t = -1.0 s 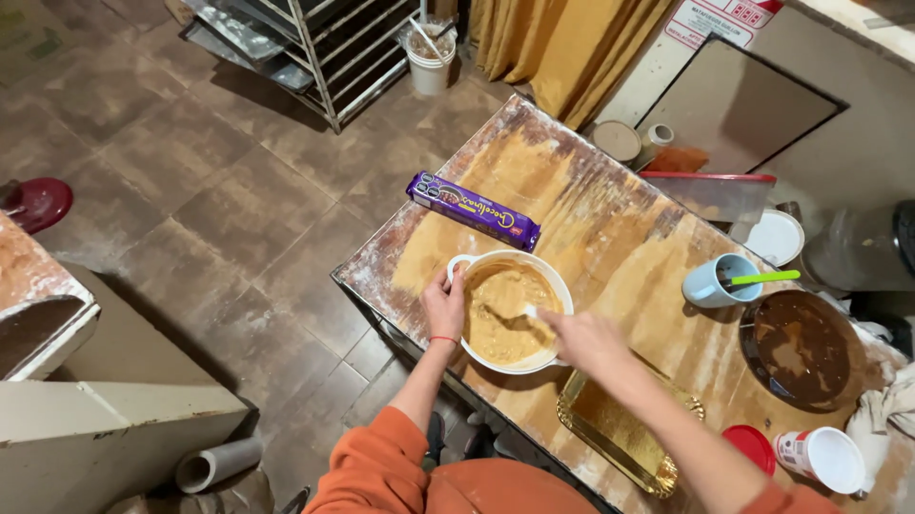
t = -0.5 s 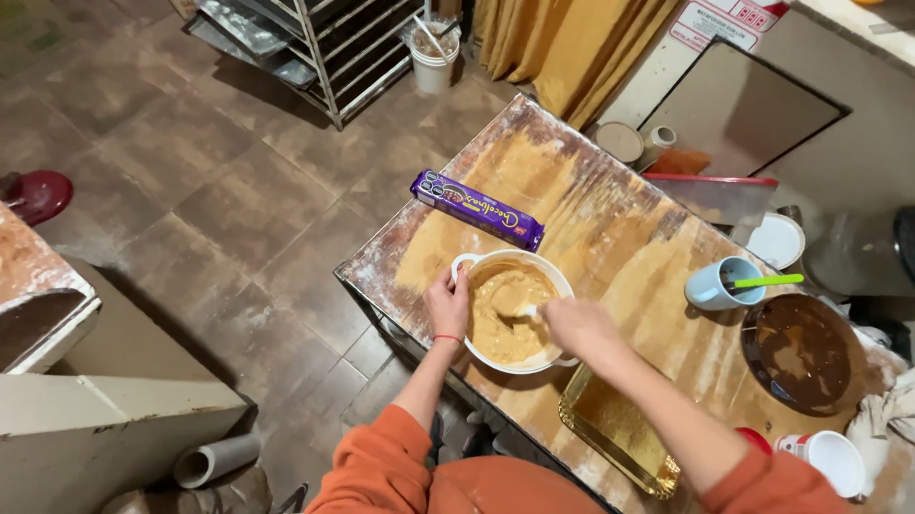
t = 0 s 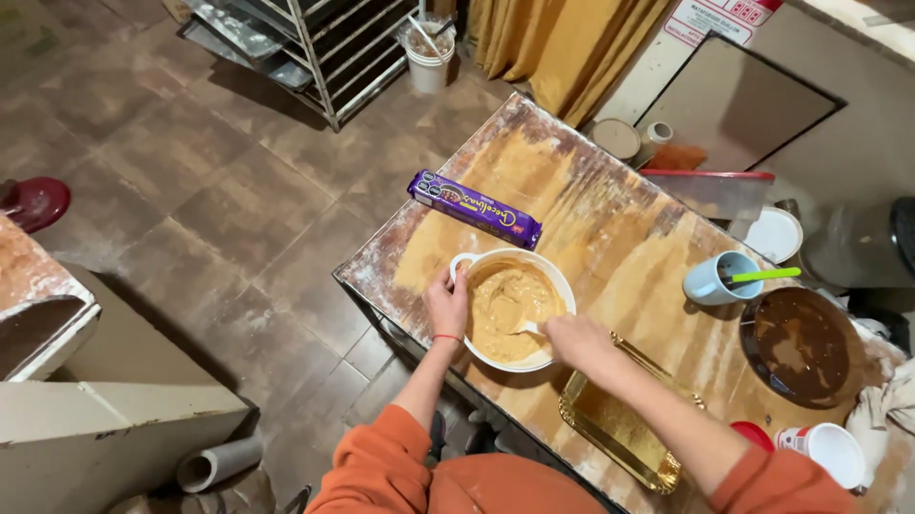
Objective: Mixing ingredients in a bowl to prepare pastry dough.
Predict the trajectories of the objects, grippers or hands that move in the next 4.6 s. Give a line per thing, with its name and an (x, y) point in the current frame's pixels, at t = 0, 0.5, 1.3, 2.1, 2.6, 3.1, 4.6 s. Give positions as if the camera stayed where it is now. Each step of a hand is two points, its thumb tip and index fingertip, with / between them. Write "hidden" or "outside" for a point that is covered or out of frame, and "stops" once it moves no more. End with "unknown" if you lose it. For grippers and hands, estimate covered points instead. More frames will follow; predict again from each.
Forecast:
white-handled mixing spoon: (529, 327) (548, 310) (544, 312) (547, 311) (516, 297) (522, 329) (517, 332)
right hand: (555, 339)/(545, 331) (575, 313)/(560, 313) (570, 314)/(560, 316) (575, 319)/(568, 319) (551, 306)/(537, 303) (551, 339)/(539, 334) (509, 352)/(509, 366)

